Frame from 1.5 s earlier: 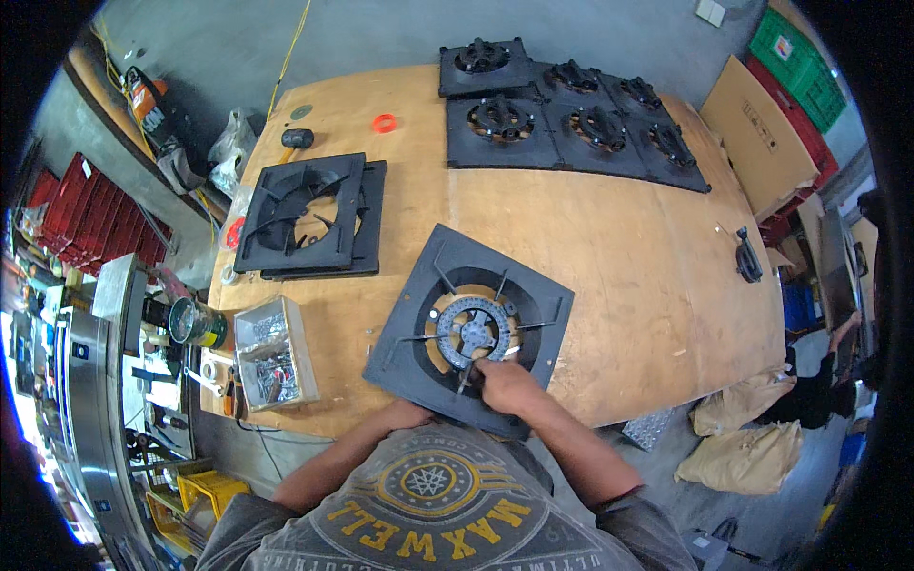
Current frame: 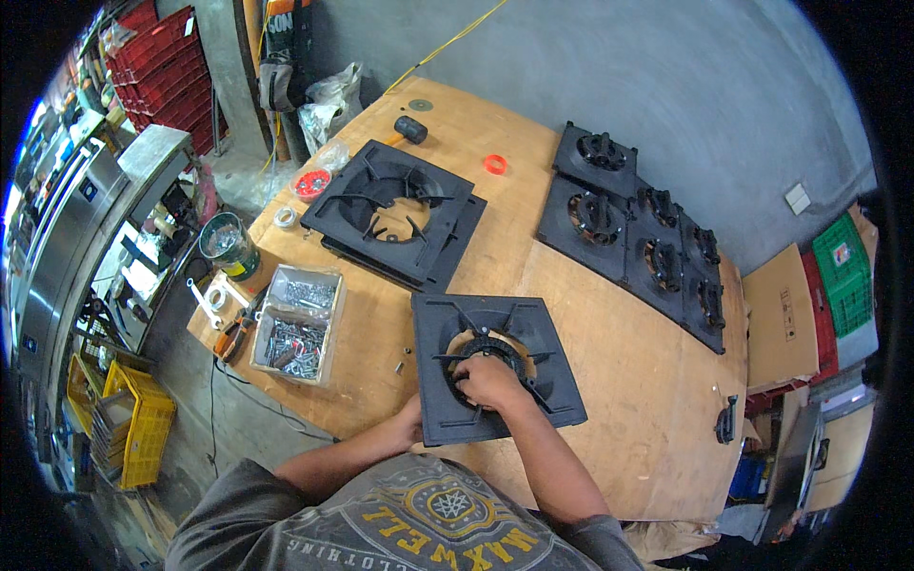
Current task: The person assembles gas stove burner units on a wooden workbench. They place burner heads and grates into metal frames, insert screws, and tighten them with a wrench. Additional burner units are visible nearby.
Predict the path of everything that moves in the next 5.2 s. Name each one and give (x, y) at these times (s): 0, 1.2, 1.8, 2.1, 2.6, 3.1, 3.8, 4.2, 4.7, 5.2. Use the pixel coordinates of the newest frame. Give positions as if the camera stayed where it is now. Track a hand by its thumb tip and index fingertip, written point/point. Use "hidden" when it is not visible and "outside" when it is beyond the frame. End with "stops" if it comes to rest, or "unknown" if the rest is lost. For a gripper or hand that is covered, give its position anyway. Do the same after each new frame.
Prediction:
left hand: (449, 387)/(464, 389) (439, 388)/(457, 393) (444, 394)/(459, 400) (441, 394)/(457, 397) (443, 391)/(456, 394) (441, 393)/(455, 394) (445, 412)/(452, 398) (439, 421)/(443, 403) (442, 412)/(445, 395) (442, 413)/(444, 399)

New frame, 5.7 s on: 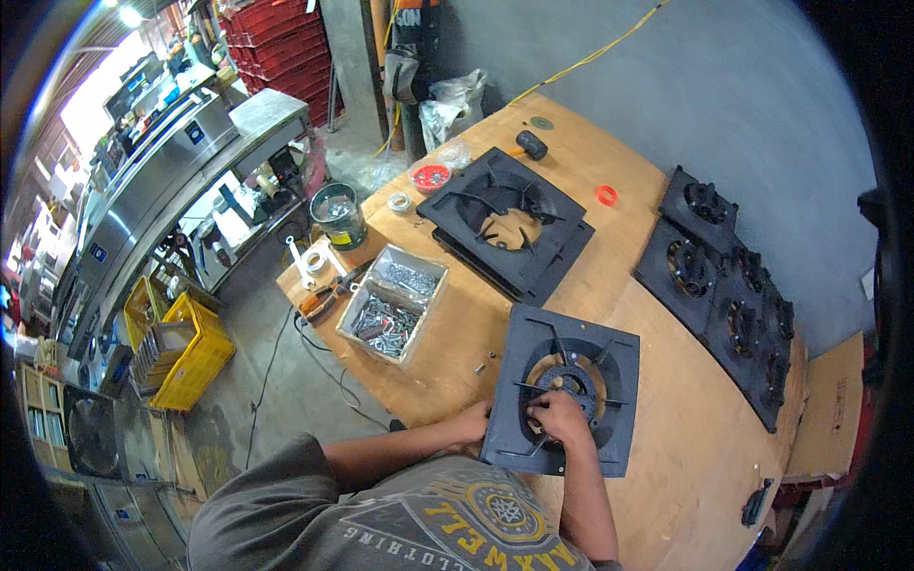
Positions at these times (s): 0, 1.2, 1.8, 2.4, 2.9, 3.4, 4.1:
black square stove frame with burner head: (566, 390) (568, 390) (551, 404) (550, 403) (550, 403) (532, 401) (532, 403)
small steel bolt: (480, 368) hidden (451, 370) (501, 397) (513, 415) (578, 431) hidden
left hand: (514, 421)/(518, 412) (475, 360)/(475, 355) (447, 377)/(445, 368) (504, 393)/(505, 384) (507, 408)/(508, 401) (439, 444)/(436, 439) unknown
right hand: (529, 413)/(532, 408) (533, 407)/(540, 405) (519, 419)/(529, 410) (492, 419)/(503, 407) (509, 431)/(520, 419) (575, 429)/(574, 422) (565, 431)/(565, 423)

